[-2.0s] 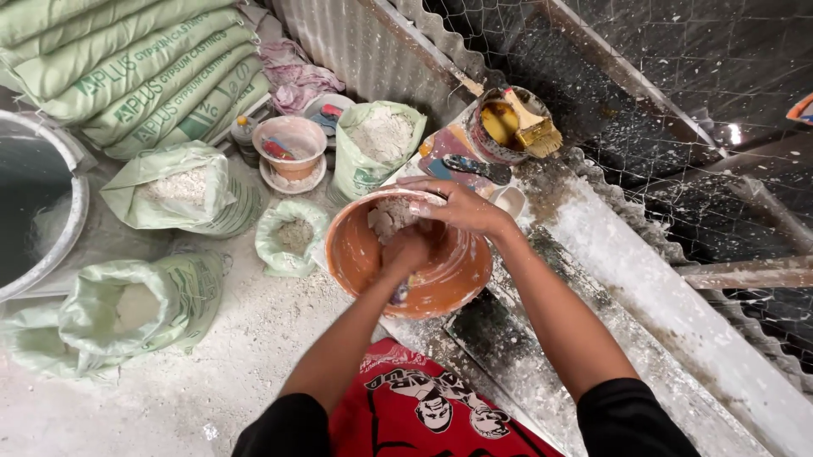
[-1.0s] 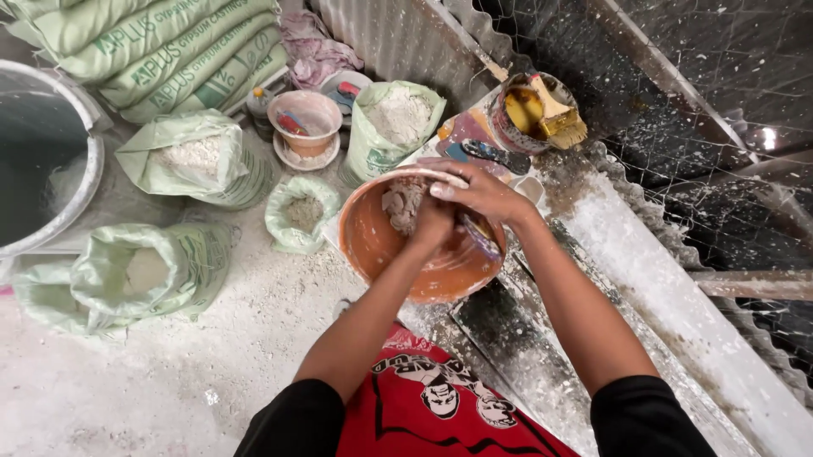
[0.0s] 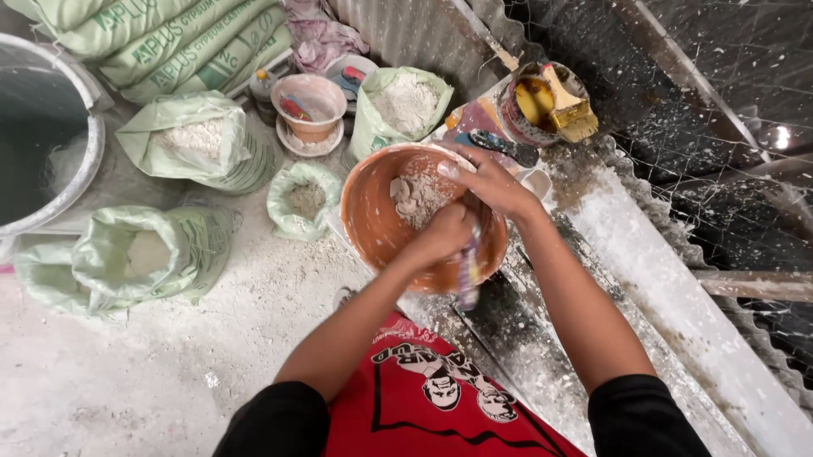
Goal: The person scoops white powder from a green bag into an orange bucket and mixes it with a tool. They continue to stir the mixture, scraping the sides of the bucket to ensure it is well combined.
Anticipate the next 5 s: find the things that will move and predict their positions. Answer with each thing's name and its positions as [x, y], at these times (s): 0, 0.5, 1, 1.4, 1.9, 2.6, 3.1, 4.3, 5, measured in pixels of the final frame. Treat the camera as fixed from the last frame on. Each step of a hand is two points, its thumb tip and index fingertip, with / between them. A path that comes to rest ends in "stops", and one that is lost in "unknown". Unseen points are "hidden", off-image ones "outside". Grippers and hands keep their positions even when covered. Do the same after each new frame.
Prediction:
orange plastic bucket: [423, 218] [426, 217] [427, 233] [414, 211] [410, 217] [401, 176] [416, 160] [510, 219] [523, 222]
putty knife with purple and yellow handle: [470, 254] [489, 267] [470, 293] [408, 287] [416, 293] [376, 222] [364, 274] [349, 210] hidden
left hand: [473, 221]/[473, 233] [479, 215]/[487, 229] [482, 246]/[482, 261] [434, 266]/[435, 266] [450, 242]/[445, 245] [374, 227]/[370, 220] [370, 260]/[340, 240] [354, 217]/[331, 194] [396, 278]/[400, 256]
right hand: [444, 178]/[437, 149] [450, 174]/[442, 148] [443, 188]/[438, 158] [434, 156]/[434, 147] [421, 158]/[422, 133] [454, 144]/[424, 99] [471, 106]/[464, 68] [567, 240]/[583, 211] [580, 239]/[587, 212]

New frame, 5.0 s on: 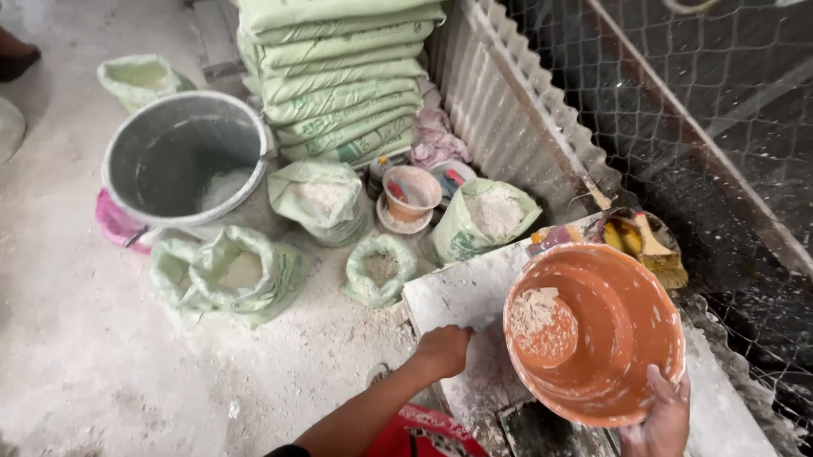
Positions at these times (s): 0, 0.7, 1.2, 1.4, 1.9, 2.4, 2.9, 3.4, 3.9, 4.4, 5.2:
orange plastic bucket: [593, 334] [496, 327] [399, 186] [400, 182] [436, 181] [408, 212] [409, 212] [443, 195] [447, 245] [722, 347] [775, 446]
left hand: [453, 351]/[462, 331] [432, 309]/[445, 291] [319, 215]/[332, 226] [352, 188]/[342, 168] [466, 180]/[453, 105] [521, 204]/[500, 131] [520, 203]/[496, 135] [358, 208]/[336, 178] [402, 265]/[405, 247] [508, 314]/[499, 291] [579, 253]/[564, 254]
right hand: [653, 368]/[665, 344] [578, 348]/[556, 341] [476, 202]/[450, 197] [455, 201]/[437, 198] [464, 191]/[439, 167] [482, 220]/[453, 195] [477, 225]/[463, 213] [521, 222]/[509, 220] [531, 278]/[516, 266] [758, 423]/[802, 410] outside

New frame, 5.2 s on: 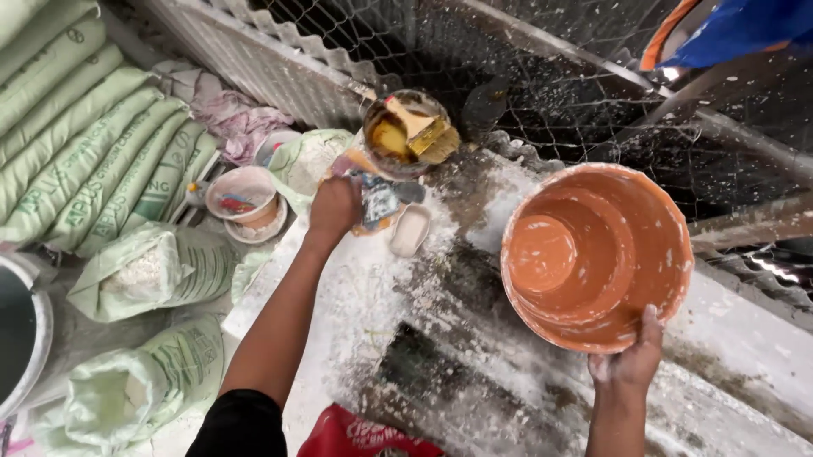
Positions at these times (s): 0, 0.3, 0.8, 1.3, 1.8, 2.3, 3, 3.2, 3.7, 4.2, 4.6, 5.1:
orange plastic bucket: [596, 258] [549, 202] [542, 196] [540, 193] [550, 196] [405, 206] [233, 316] [238, 314] [223, 309] [247, 313] [232, 324] [245, 318]
wide wooden-handled paintbrush: [422, 128] [410, 128] [402, 115] [398, 108] [394, 119] [162, 262] [269, 295] [256, 295] [275, 342] [259, 348] [265, 317] [262, 335]
left hand: [360, 182]/[351, 190] [404, 116]/[394, 115] [404, 120]/[397, 105] [416, 114]/[409, 110] [412, 117]/[417, 105] [144, 262]/[162, 222] [302, 290]/[291, 277] [262, 287]/[258, 283] [297, 336]/[275, 322] [280, 345]/[275, 334] [301, 298]/[278, 285] [278, 338]/[275, 326]
right hand: [649, 306]/[634, 283] [602, 237]/[598, 220] [582, 239]/[600, 223] [579, 232]/[593, 218] [578, 241]/[562, 238] [455, 277]/[458, 278] [311, 335]/[294, 287] [312, 333]/[300, 283] [305, 329]/[297, 284] [319, 346]/[328, 273] [312, 349]/[292, 285] [321, 335]/[304, 282]

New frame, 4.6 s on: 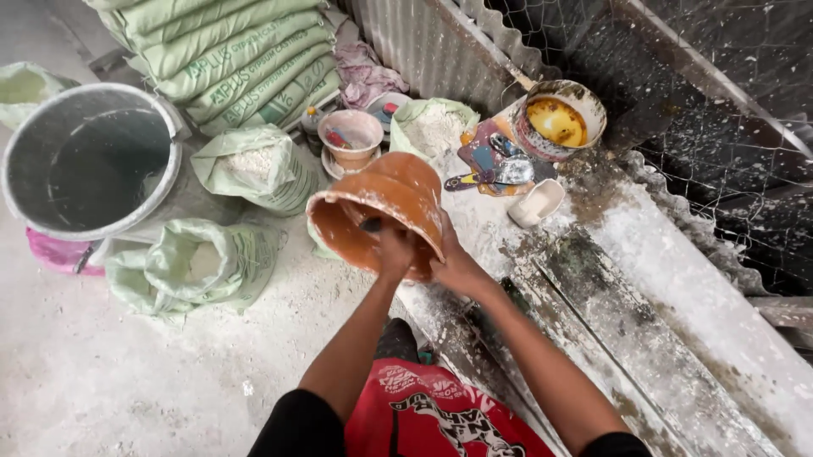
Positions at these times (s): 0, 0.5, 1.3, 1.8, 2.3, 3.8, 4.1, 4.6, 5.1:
orange plastic bucket: [379, 213] [379, 217] [374, 218] [368, 204] [397, 213] [393, 212] [386, 209] [390, 212] [394, 230]
wide wooden-handled paintbrush: [384, 228] [374, 243] [388, 214] [376, 238] [402, 224] [384, 221] [404, 252] [399, 233] [393, 227]
left hand: [416, 226]/[400, 208] [382, 252]/[382, 241] [384, 210]/[381, 194] [394, 241]/[387, 222] [398, 229]/[395, 209] [396, 230]/[398, 209] [414, 247]/[403, 234] [427, 234]/[426, 229] [407, 250]/[393, 247]
right hand: [434, 261]/[440, 202] [435, 258]/[441, 206] [419, 242]/[431, 193] [419, 246]/[434, 198] [444, 244]/[453, 178] [448, 261]/[462, 208] [443, 260]/[457, 209] [441, 236]/[462, 206] [442, 181]/[433, 163]

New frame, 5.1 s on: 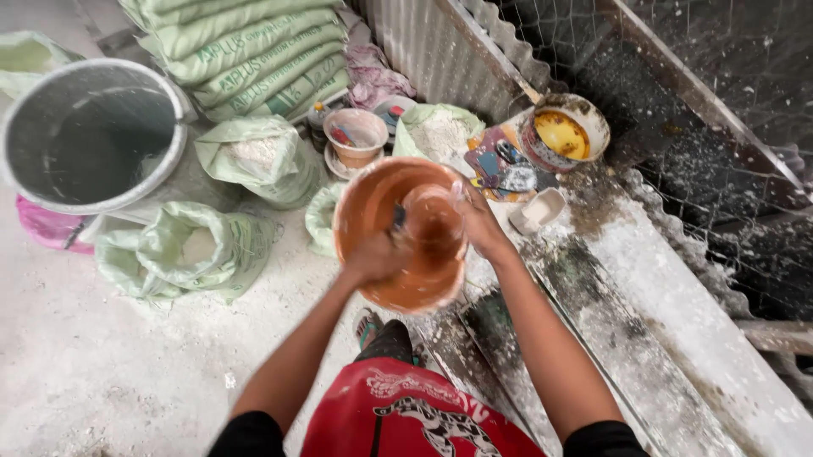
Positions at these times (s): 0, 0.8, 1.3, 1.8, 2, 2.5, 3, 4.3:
orange plastic bucket: [401, 234] [401, 256] [405, 264] [407, 256] [408, 259] [415, 258] [425, 261] outside
wide wooden-handled paintbrush: [398, 231] [414, 264] [423, 266] [400, 239] [437, 277] [411, 270] [399, 259] [557, 138]
left hand: [411, 255]/[396, 251] [414, 266]/[439, 250] [424, 255]/[433, 247] [402, 230]/[396, 221] [420, 273]/[417, 273] [424, 290]/[416, 285] [397, 275]/[386, 270] [558, 140]/[559, 141]
right hand: [454, 189]/[444, 171] [415, 212]/[394, 189] [406, 212]/[388, 196] [415, 196]/[397, 189] [401, 203]/[386, 191] [417, 203]/[400, 188] [479, 215]/[467, 194] outside

